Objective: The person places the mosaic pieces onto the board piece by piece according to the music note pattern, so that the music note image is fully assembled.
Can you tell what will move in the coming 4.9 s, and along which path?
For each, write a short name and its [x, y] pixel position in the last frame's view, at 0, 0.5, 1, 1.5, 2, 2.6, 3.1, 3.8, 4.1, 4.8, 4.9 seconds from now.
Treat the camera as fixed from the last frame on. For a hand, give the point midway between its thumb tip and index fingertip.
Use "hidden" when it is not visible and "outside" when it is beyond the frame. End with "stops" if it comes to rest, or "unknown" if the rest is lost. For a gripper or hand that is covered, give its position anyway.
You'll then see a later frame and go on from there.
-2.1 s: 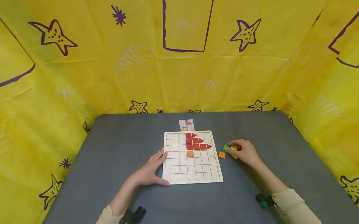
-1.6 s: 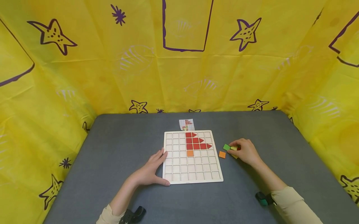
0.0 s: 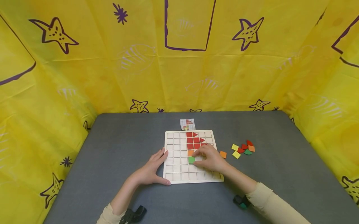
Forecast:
orange square tile: [223, 154] [223, 154] [223, 154] [224, 154] [213, 155] [196, 164] [193, 168] stops
right hand: [192, 161] [207, 152] [224, 155] [224, 157] [213, 158] [196, 167] [193, 170] [194, 168] [205, 160] [241, 151] [241, 151]

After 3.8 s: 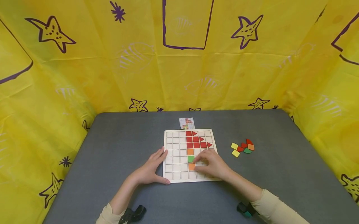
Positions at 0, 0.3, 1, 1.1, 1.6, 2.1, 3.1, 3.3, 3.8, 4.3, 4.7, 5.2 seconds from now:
red quarter-circle tile: [240, 149] [240, 149] [240, 149] [240, 149] [240, 148] [230, 150] [194, 174] stops
right hand: [193, 167] [204, 159] [240, 150] [241, 150] [239, 151] [227, 152] [191, 177] [191, 177] [191, 177] [197, 170] [217, 157] [236, 156]

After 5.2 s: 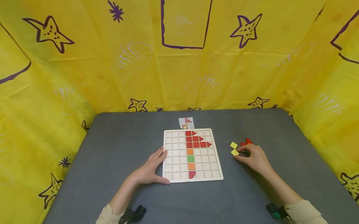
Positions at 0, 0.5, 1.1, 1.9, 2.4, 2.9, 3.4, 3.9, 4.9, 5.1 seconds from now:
yellow square tile: [235, 152] [234, 152] [213, 153] [184, 165] stops
yellow square tile: [234, 145] [234, 145] [234, 145] [234, 145] [234, 145] [234, 145] [234, 145] [234, 145] [205, 156] [193, 164]
right hand: [235, 155] [236, 156] [214, 157] [184, 168] [185, 167] [208, 153] [233, 147] [235, 149] [205, 160] [194, 167]

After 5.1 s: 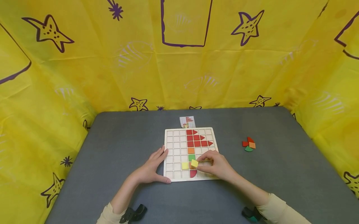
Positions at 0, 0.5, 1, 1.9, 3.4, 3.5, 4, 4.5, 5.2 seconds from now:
yellow square tile: [194, 163] [186, 173] stops
orange square tile: [252, 145] [252, 145] [252, 145] [252, 145] [244, 143] [238, 144] [210, 152] [187, 162] [178, 166]
right hand: [195, 167] [187, 176] [187, 176] [227, 152] [246, 147] [240, 147] [210, 155] [187, 166] [178, 168]

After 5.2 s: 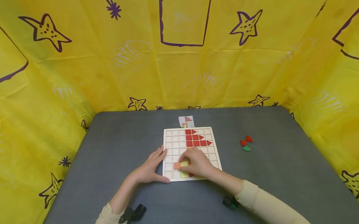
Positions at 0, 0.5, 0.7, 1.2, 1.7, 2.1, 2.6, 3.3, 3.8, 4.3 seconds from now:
green quarter-circle tile: [247, 148] [247, 148] [247, 148] [247, 148] [247, 148] [245, 150] [244, 149] [215, 150] [192, 161] [178, 172]
right hand: [177, 167] [184, 161] [196, 155] [233, 149] [250, 151] [246, 150] [243, 150] [215, 153] [191, 165] [178, 175]

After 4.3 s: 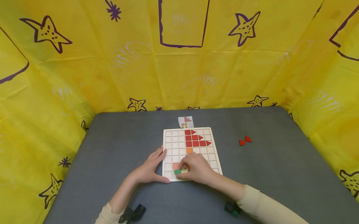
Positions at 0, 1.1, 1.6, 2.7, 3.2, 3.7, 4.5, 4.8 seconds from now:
red triangle tile: [248, 139] [248, 139] [248, 139] [248, 139] [247, 138] [241, 137] [195, 149] [186, 154]
right hand: [177, 175] [177, 172] [199, 153] [247, 140] [247, 140] [240, 140] [193, 152] [183, 158]

